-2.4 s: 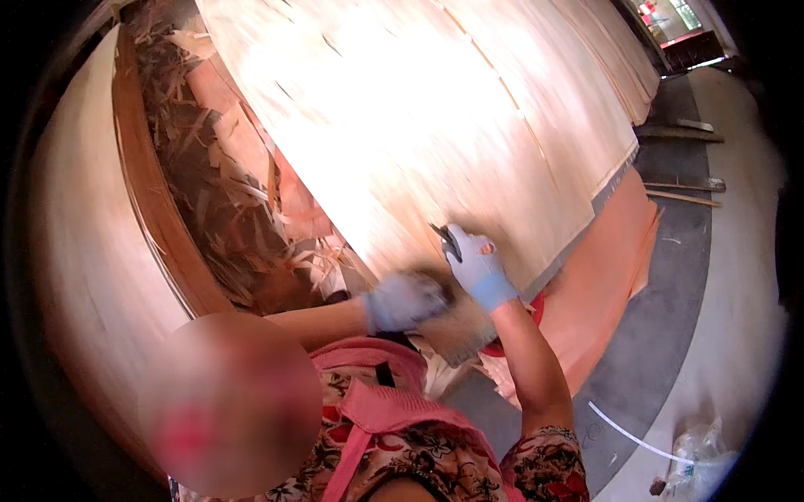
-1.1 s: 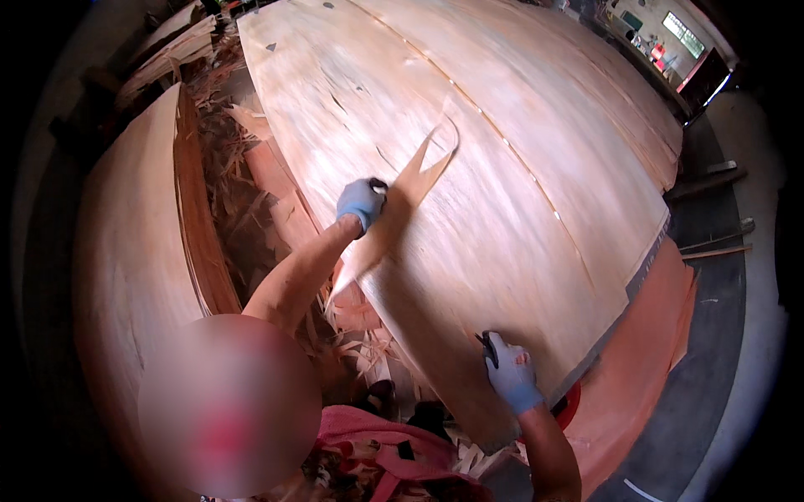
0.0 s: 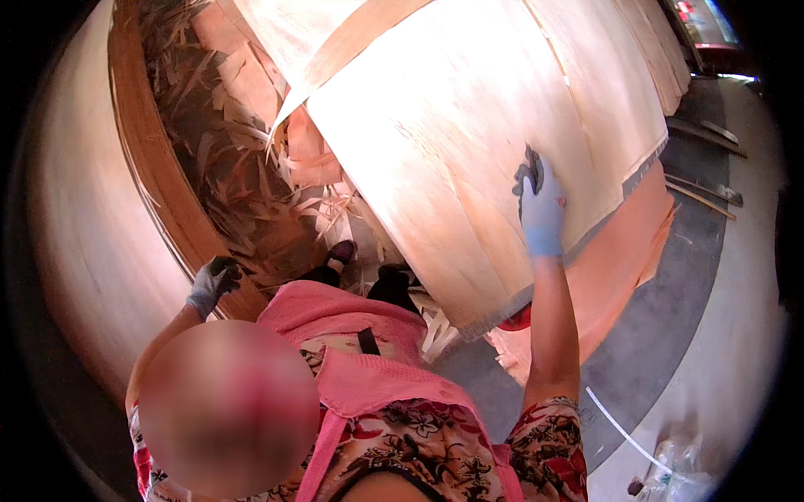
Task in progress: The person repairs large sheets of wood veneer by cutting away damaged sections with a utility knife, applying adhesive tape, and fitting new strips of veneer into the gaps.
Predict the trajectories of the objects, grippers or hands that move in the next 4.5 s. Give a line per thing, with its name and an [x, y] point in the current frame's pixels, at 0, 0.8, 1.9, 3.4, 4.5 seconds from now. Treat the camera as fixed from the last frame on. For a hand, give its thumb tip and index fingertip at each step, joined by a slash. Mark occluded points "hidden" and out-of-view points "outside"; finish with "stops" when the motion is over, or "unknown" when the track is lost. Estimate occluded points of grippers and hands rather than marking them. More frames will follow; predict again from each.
short white tape strip: hidden [283, 337] [277, 330] [445, 189] [425, 193]
left hand: [231, 264]/[235, 261] [254, 310]/[263, 304] [246, 314]/[255, 305] [428, 191]/[431, 189] [398, 196]/[404, 200]
right hand: [522, 174]/[530, 156] [497, 246]/[494, 224] [476, 270]/[467, 252] [459, 215]/[459, 192] [488, 226]/[501, 195]

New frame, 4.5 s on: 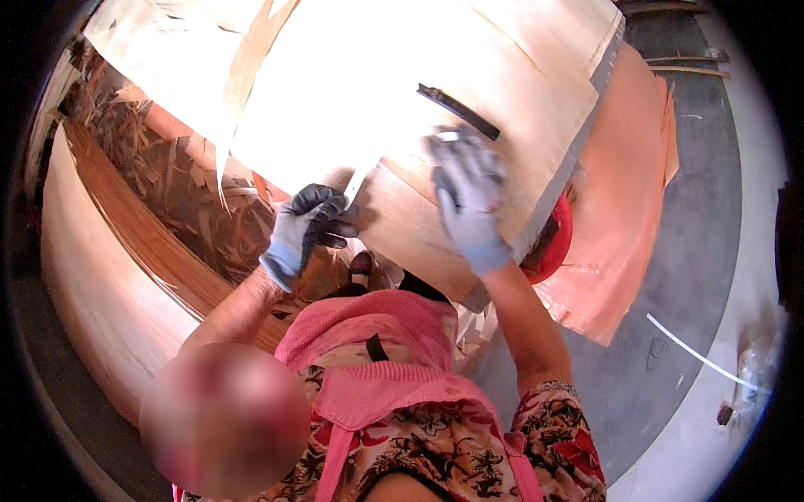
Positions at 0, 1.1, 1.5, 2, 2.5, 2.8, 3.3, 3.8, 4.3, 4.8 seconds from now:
black utility knife: [459, 112] [459, 112] [459, 112] [459, 112] [464, 92] [551, 90] [680, 332] [715, 369] [593, 364] [587, 349]
short white tape strip: [357, 183] [409, 201] [461, 168] [469, 170] stops
long white perforated tape: [699, 358] [699, 358] [699, 358] [699, 358] [699, 358] [699, 358] [699, 358] [749, 370] [666, 391] [654, 333]
left hand: [335, 198]/[345, 199] [406, 194]/[405, 199] [451, 166]/[454, 170] [354, 157]/[349, 116] [365, 149]/[352, 105] [359, 155]/[345, 110] [344, 138]/[337, 99] [446, 254]/[470, 202] [486, 367]/[506, 341] [317, 281]/[322, 284]
right hand: [436, 187]/[429, 150] [445, 242]/[436, 213] [481, 207]/[486, 168] [488, 192]/[479, 164] [474, 104]/[472, 96] [549, 104]/[530, 90] [676, 322]/[686, 313] [726, 360]/[725, 353] [561, 366]/[560, 360] [562, 357]/[558, 338]

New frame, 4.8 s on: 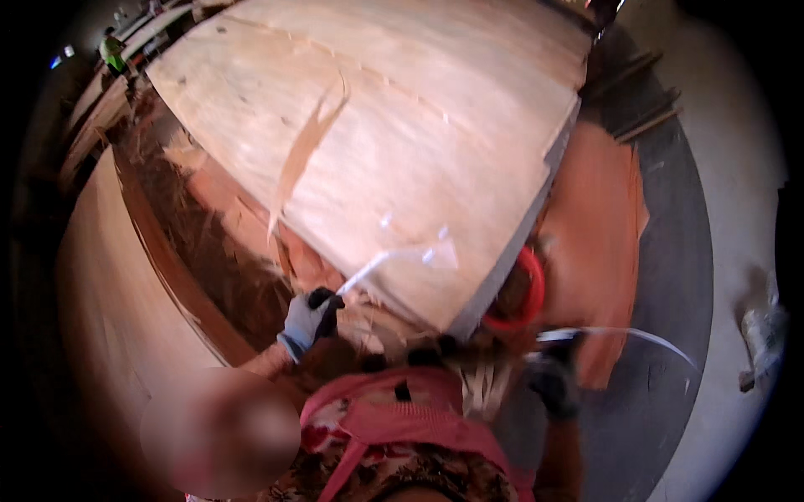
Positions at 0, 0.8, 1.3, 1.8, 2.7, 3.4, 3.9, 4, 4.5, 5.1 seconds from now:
black utility knife: [562, 351] [457, 289] [449, 319] [453, 357] [521, 358] [519, 306] [543, 303] [543, 303] [422, 372] [469, 336]
long white perforated tape: [628, 331] [675, 350] stops
medium-length white tape strip: [377, 260] [401, 346] [421, 324] [447, 338] [541, 304] [467, 331] [345, 343] [312, 359] [465, 409] [445, 347]
left hand: [338, 302]/[341, 307] [343, 356]/[366, 346] [375, 295]/[386, 305] [436, 326]/[428, 337] [510, 286]/[507, 280] [500, 304]/[495, 299] [242, 337]/[238, 333] [250, 349]/[246, 348] [409, 383]/[412, 375] [430, 355]/[439, 352]
right hand: [541, 363]/[534, 350] [431, 299]/[431, 297] [430, 333]/[430, 330] [462, 357]/[460, 342] [522, 355]/[526, 350] [516, 303]/[517, 298] [532, 299]/[529, 297] [530, 301]/[529, 296] [429, 393]/[420, 379] [451, 338]/[446, 337]

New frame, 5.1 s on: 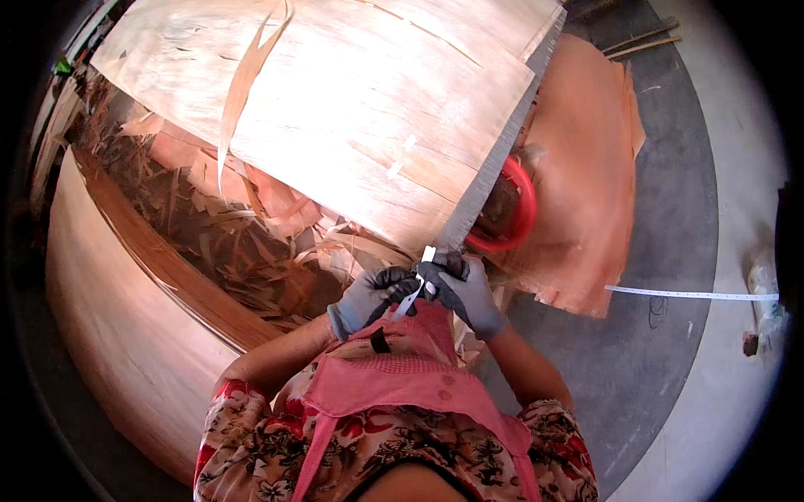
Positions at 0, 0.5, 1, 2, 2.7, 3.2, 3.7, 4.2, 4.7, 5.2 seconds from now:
black utility knife: [450, 264] [476, 228] [487, 167] [502, 189] [465, 205] [367, 137] [363, 140] stops
forked veneer strip: [240, 90] [240, 90] [240, 90] [240, 90] [240, 90] [240, 90] [240, 90] [240, 90] [250, 79] [256, 81]
medium-length white tape strip: [417, 284] [450, 234] [453, 201] [449, 196] [465, 182] stops
left hand: [407, 289]/[417, 284] [434, 254]/[440, 258] [426, 234]/[430, 236] [426, 236]/[427, 234] [320, 297]/[326, 299] [316, 388]/[305, 357] [325, 386]/[326, 356] [237, 250]/[234, 237] [240, 143]/[245, 150] [248, 139]/[261, 143]
right hand: [428, 268]/[423, 266] [455, 233]/[451, 227] [470, 172]/[477, 166] [474, 204]/[460, 183] [469, 217]/[450, 180] [372, 140]/[358, 117] stops

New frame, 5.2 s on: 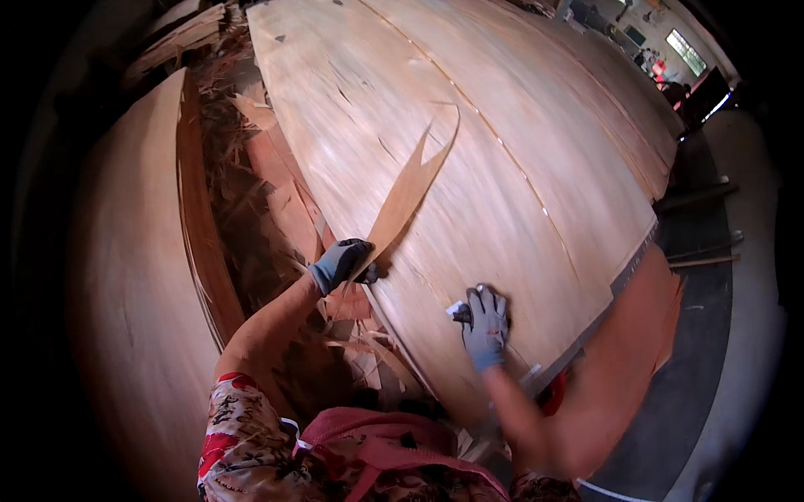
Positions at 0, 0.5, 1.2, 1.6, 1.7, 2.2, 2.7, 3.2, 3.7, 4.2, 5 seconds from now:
black utility knife: [462, 312] [465, 312] [513, 324] [514, 327] [516, 322] [468, 355] [315, 307] [263, 196] [283, 107] [278, 77] [249, 75]
forked veneer strip: [404, 197] [411, 239] [442, 314] [473, 323] [473, 323] [418, 327] [252, 273] [212, 171] [254, 87] [251, 63] [223, 59]
left hand: [366, 243]/[374, 252] [402, 298]/[412, 300] [450, 386]/[459, 383] [474, 412]/[481, 410] [470, 419]/[479, 415] [401, 384]/[416, 372] [247, 262]/[268, 261] [212, 177]/[220, 177] [249, 119]/[255, 119] [246, 73]/[252, 74] [215, 70]/[226, 71]
right hand: [465, 312]/[470, 292] [471, 317]/[472, 289] [490, 318]/[488, 311] [490, 331]/[486, 328] [490, 329]/[488, 324] [453, 378]/[450, 358] [304, 320]/[311, 305] [247, 209]/[254, 206] [269, 112]/[282, 112] [266, 80]/[275, 82] [239, 77]/[245, 81]

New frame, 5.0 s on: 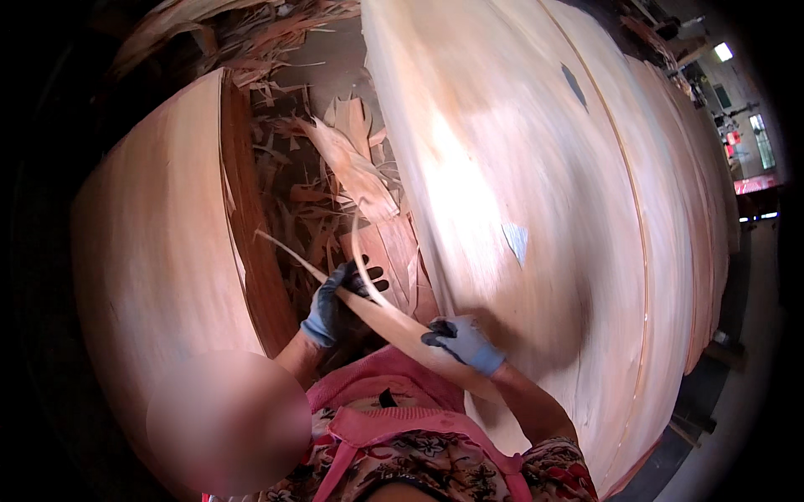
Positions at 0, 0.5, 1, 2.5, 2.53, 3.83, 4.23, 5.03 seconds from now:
black utility knife: [442, 329] [443, 245] [413, 129] [440, 6] [442, 7] outside [420, 11] outside
forked veneer strip: [402, 331] [387, 229] [358, 105] outside outside outside outside outside
left hand: [344, 266]/[369, 259] [311, 176]/[332, 167] [276, 70]/[295, 60] outside outside outside outside outside
right hand: [425, 338]/[431, 330] [426, 249]/[435, 252] [394, 134]/[404, 138] [428, 5]/[437, 12] [429, 6]/[437, 13] outside [423, 18]/[420, 11] outside

